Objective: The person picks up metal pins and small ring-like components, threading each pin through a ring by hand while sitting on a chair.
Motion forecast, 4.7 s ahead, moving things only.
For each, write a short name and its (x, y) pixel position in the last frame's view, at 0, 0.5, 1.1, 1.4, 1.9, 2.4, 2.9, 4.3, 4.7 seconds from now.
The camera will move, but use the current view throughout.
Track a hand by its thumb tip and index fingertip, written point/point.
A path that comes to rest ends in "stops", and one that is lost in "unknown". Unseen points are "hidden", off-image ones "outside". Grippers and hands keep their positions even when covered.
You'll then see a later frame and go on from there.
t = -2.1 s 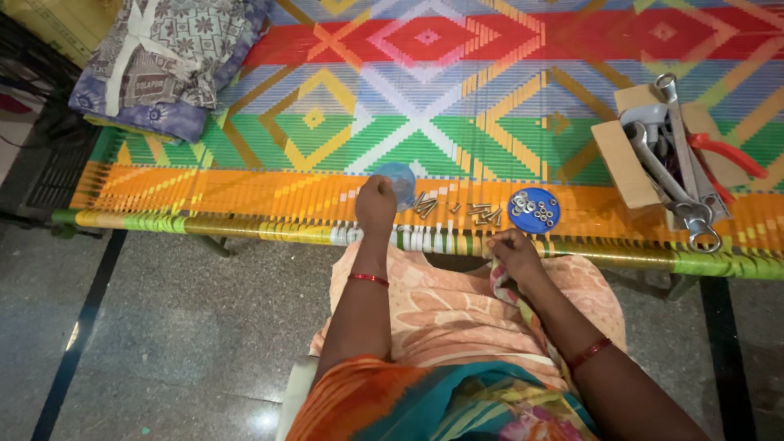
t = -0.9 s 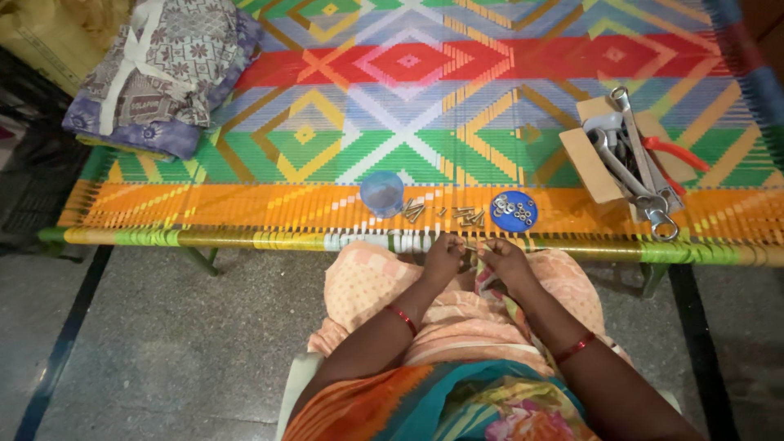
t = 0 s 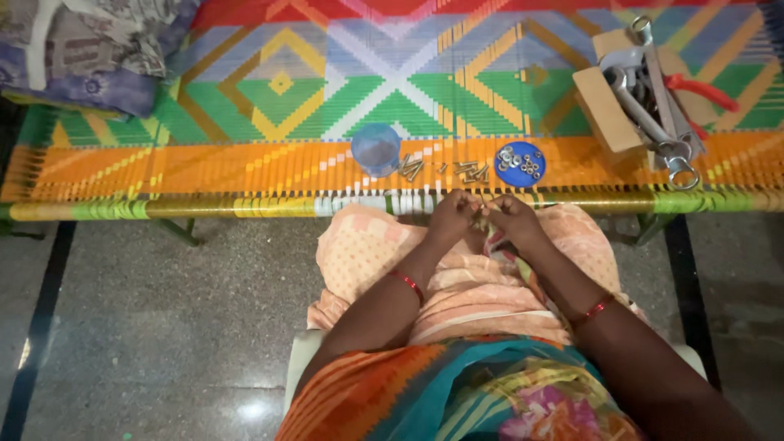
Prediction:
long metal bolt: (483, 206) (484, 209) (482, 206) (483, 210) (483, 211) (399, 169) (392, 172) (481, 206) (480, 208)
left hand: (475, 205)/(471, 204) (476, 206)/(473, 203) (474, 207)/(475, 203) (477, 209)/(476, 204) (478, 206)/(475, 211) (403, 167)/(402, 167) (397, 171)/(397, 168) (474, 208)/(474, 200) (476, 206)/(472, 210)

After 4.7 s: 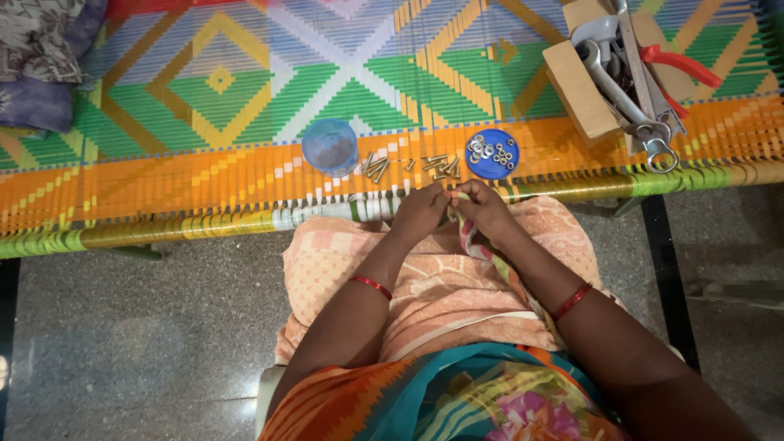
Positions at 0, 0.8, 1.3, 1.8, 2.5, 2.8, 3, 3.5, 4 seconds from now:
left hand: (446, 194)/(442, 197) (447, 191)/(442, 197) (446, 195)/(445, 192) (439, 188)/(436, 198) (440, 192)/(444, 181) (443, 190)/(441, 186) (445, 188)/(440, 192) (449, 187)/(441, 195) (449, 190)/(446, 187)

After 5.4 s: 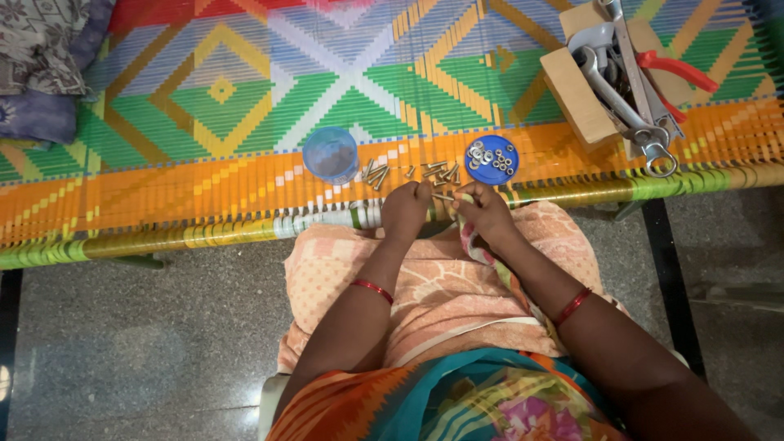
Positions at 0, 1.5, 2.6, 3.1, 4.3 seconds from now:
left hand: (427, 183)/(423, 197) (437, 191)/(437, 188) stops

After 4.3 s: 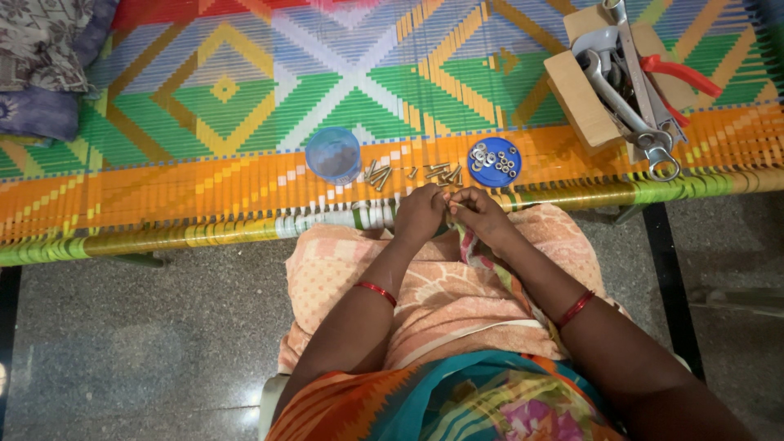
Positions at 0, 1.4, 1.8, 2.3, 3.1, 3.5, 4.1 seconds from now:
right hand: (451, 206)/(451, 205) (457, 200)/(458, 199) (458, 198)/(460, 201) (457, 204)/(460, 200) (457, 200)/(460, 201) (457, 203)/(460, 200) (463, 199)/(468, 196)

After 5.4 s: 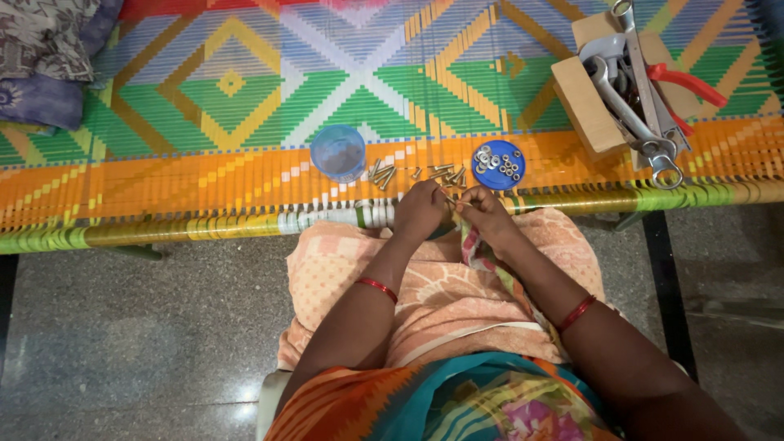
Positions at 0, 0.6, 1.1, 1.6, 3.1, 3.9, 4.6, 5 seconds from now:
long metal bolt: (451, 201) (448, 192) (453, 200) (455, 199) (380, 153) stops
left hand: (439, 190)/(437, 191) (433, 182)/(431, 182) (456, 198)/(455, 198) (443, 194)/(447, 192) (430, 170)/(435, 160) (425, 169)/(426, 163) (444, 191)/(444, 191) (444, 200)/(441, 195)

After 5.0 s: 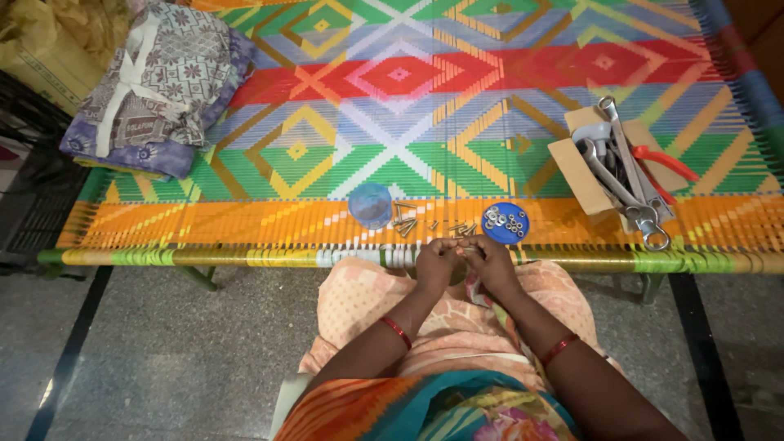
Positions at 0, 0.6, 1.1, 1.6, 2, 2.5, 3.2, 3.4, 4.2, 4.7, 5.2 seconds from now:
metal bolt: (462, 249) (462, 261) (460, 272) (464, 274) (463, 273) (450, 261) (399, 228) (401, 225) (407, 218) stops
left hand: (457, 248)/(455, 244) (458, 257)/(455, 255) (454, 255)/(456, 263) (466, 272)/(461, 266) (455, 259)/(452, 267) (442, 249)/(445, 261) (401, 227)/(401, 231) (408, 224)/(402, 229) (471, 238)/(472, 235) (475, 240)/(467, 226) (463, 240)/(465, 238)
right hand: (464, 252)/(464, 245) (464, 265)/(465, 263) (472, 275)/(472, 274) (468, 276)/(469, 274) (467, 276)/(467, 273) (470, 271)/(466, 258) (482, 267)/(483, 264) (480, 268)/(480, 265) (480, 258)/(479, 258) (482, 260)/(482, 254) (475, 249)/(472, 231)

